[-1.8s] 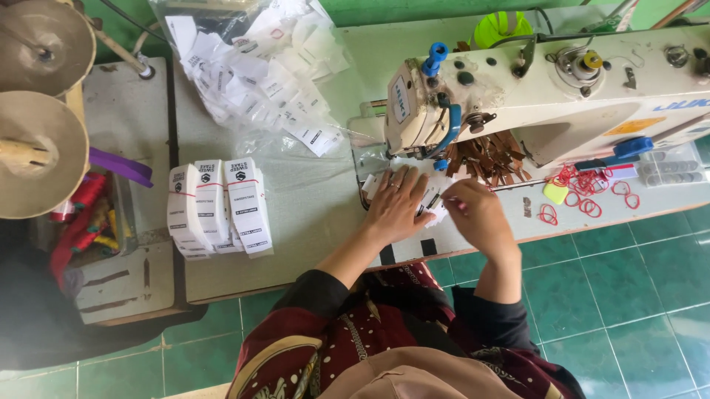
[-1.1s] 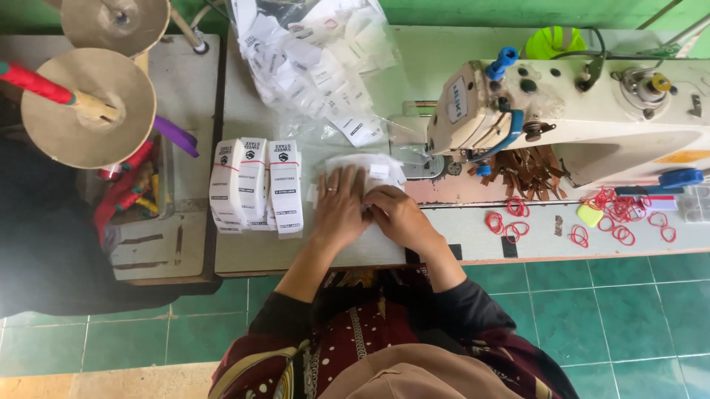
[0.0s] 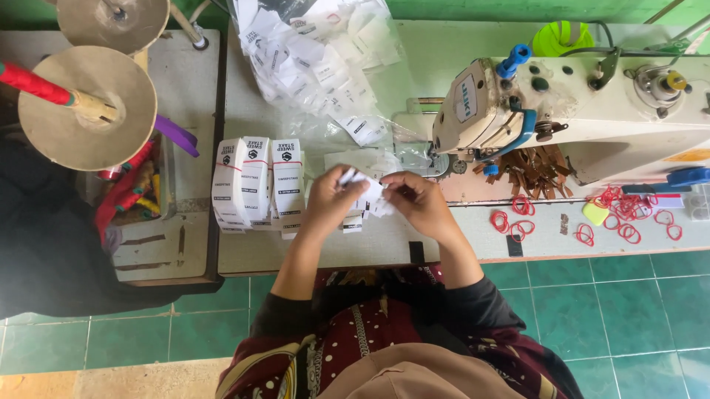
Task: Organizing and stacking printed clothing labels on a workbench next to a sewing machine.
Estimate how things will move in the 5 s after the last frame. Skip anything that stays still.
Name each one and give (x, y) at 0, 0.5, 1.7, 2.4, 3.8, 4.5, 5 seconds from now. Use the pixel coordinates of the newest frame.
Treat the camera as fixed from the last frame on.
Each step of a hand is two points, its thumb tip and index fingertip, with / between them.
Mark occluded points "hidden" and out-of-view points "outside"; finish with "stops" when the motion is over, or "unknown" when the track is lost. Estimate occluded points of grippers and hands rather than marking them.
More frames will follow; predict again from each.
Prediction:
small stack of white printed labels: (361, 186) (339, 185) (351, 176) (359, 194) (341, 211) stops
left hand: (367, 185)/(365, 181) (339, 169)/(346, 163) (367, 164)/(358, 175) (361, 172)/(360, 179) (324, 173)/(324, 170) (325, 183)/(327, 170) (324, 183)/(327, 171)
right hand: (384, 196)/(379, 184) (404, 181)/(404, 174) (376, 179)/(373, 165) (381, 173)/(378, 178) (392, 183)/(387, 177) (375, 201)/(373, 199) (368, 207)/(372, 206)

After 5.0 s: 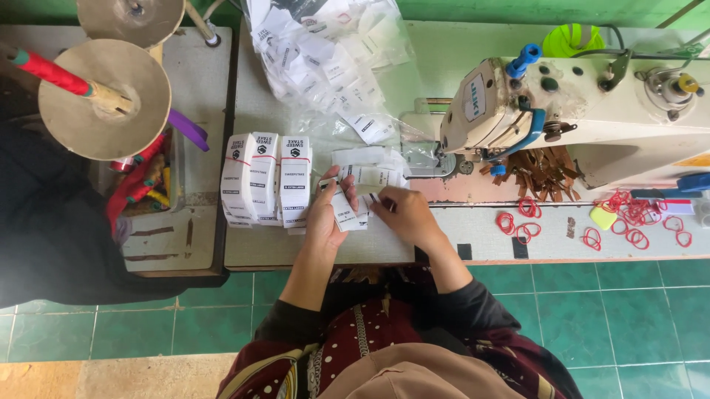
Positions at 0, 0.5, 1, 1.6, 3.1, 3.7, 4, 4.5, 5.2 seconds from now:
small stack of white printed labels: (345, 206) (350, 214) (351, 227) (352, 216) (342, 226) (344, 225) (346, 218) (345, 227) (349, 226)
left hand: (332, 181)/(335, 169) (336, 176)/(346, 169) (338, 190)/(341, 185) (331, 182)/(335, 178) (318, 196)/(328, 190) (323, 193)/(332, 187) (326, 177)/(337, 170) (337, 191)/(340, 177) (331, 186)/(336, 179)
right hand: (376, 206)/(379, 204) (360, 196)/(362, 185) (370, 189)/(364, 176) (364, 190)/(362, 187) (358, 197)/(355, 184) (366, 192)/(366, 175) (374, 185)/(372, 168) (372, 185)/(370, 172) (343, 209)/(346, 210)

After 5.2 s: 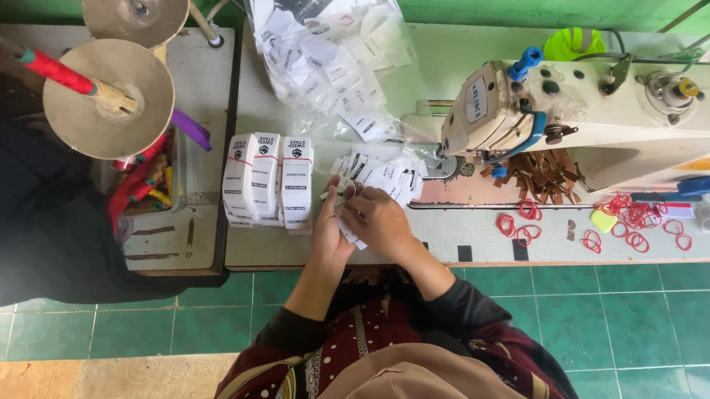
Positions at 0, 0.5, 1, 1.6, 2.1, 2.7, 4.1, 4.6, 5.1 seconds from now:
left hand: (332, 187)/(337, 180) (334, 194)/(333, 187) (331, 193)/(336, 187) (333, 189)/(340, 181) (353, 193)/(345, 182) (356, 188)/(345, 181) (336, 191)/(340, 183) (324, 190)/(338, 178) (338, 194)/(334, 181)
right hand: (344, 210)/(347, 211) (376, 187)/(379, 172) (375, 186)/(374, 171) (375, 182)/(373, 183) (361, 188)/(362, 185) (376, 196)/(369, 189) (388, 187)/(388, 182) (363, 199)/(365, 208) (393, 155)/(413, 121)

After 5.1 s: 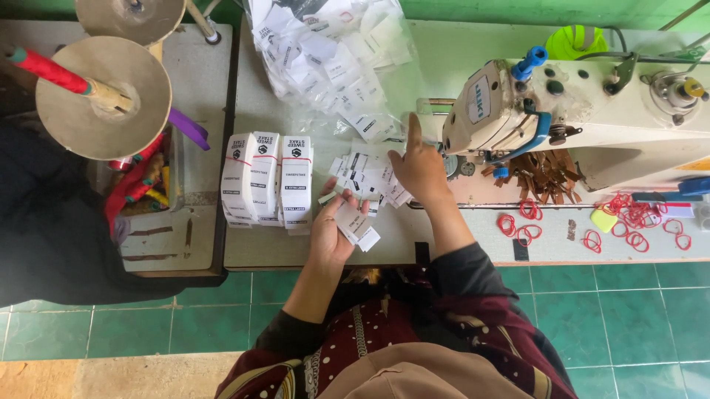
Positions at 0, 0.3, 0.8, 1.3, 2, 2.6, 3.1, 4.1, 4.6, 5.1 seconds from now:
pile of loose white labels: (375, 177) (375, 177) (375, 177) (378, 171) (389, 198) stops
left hand: (338, 194)/(334, 181) (337, 193)/(340, 181) (343, 185)/(348, 174) (340, 174)/(341, 170) (340, 190)/(336, 171) (336, 188)/(343, 179) (326, 191)/(332, 165) (331, 185)/(338, 178) (335, 188)/(336, 183) (326, 188)/(335, 184)
right hand: (393, 155)/(413, 120) (398, 127)/(398, 132) (391, 186)/(390, 165) (349, 173)/(371, 145) (380, 205)/(375, 177) (381, 203)/(377, 187) (380, 203)/(375, 189) (394, 190)/(391, 192) (347, 239)/(344, 228) (395, 207)/(390, 193)

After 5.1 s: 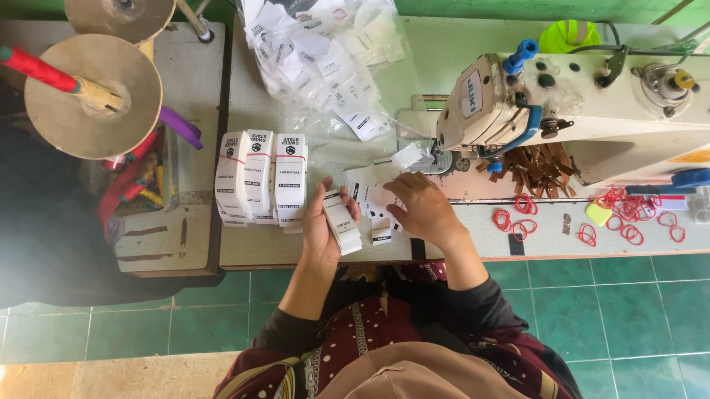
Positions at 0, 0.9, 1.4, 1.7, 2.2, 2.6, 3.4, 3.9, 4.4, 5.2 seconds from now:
right hand: (391, 203)/(385, 189) (350, 213)/(350, 215) (385, 189)/(377, 178) (377, 180)/(372, 170) (369, 176)/(368, 173) (369, 180)/(365, 167) (378, 210)/(382, 196) (381, 204)/(378, 193) (374, 195)/(371, 188) (384, 205)/(377, 195)

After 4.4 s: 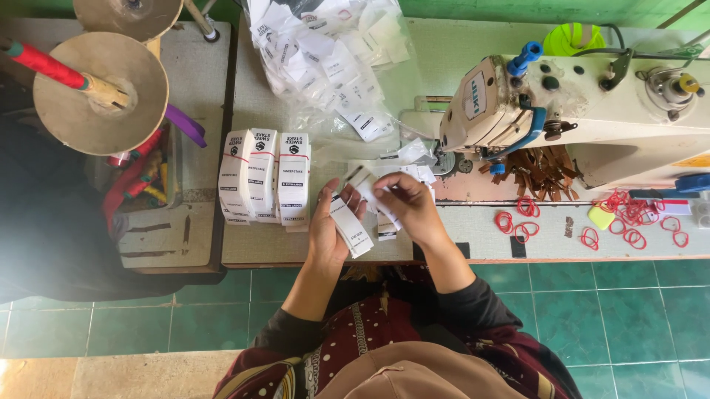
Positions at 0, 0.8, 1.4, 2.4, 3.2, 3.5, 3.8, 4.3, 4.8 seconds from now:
right hand: (377, 194)/(375, 187) (387, 204)/(380, 194) (376, 194)/(368, 180) (348, 195)/(344, 184) (377, 198)/(366, 184) (373, 190)/(367, 183) (374, 179)/(368, 178) (355, 191)/(345, 188) (386, 177)/(380, 170)

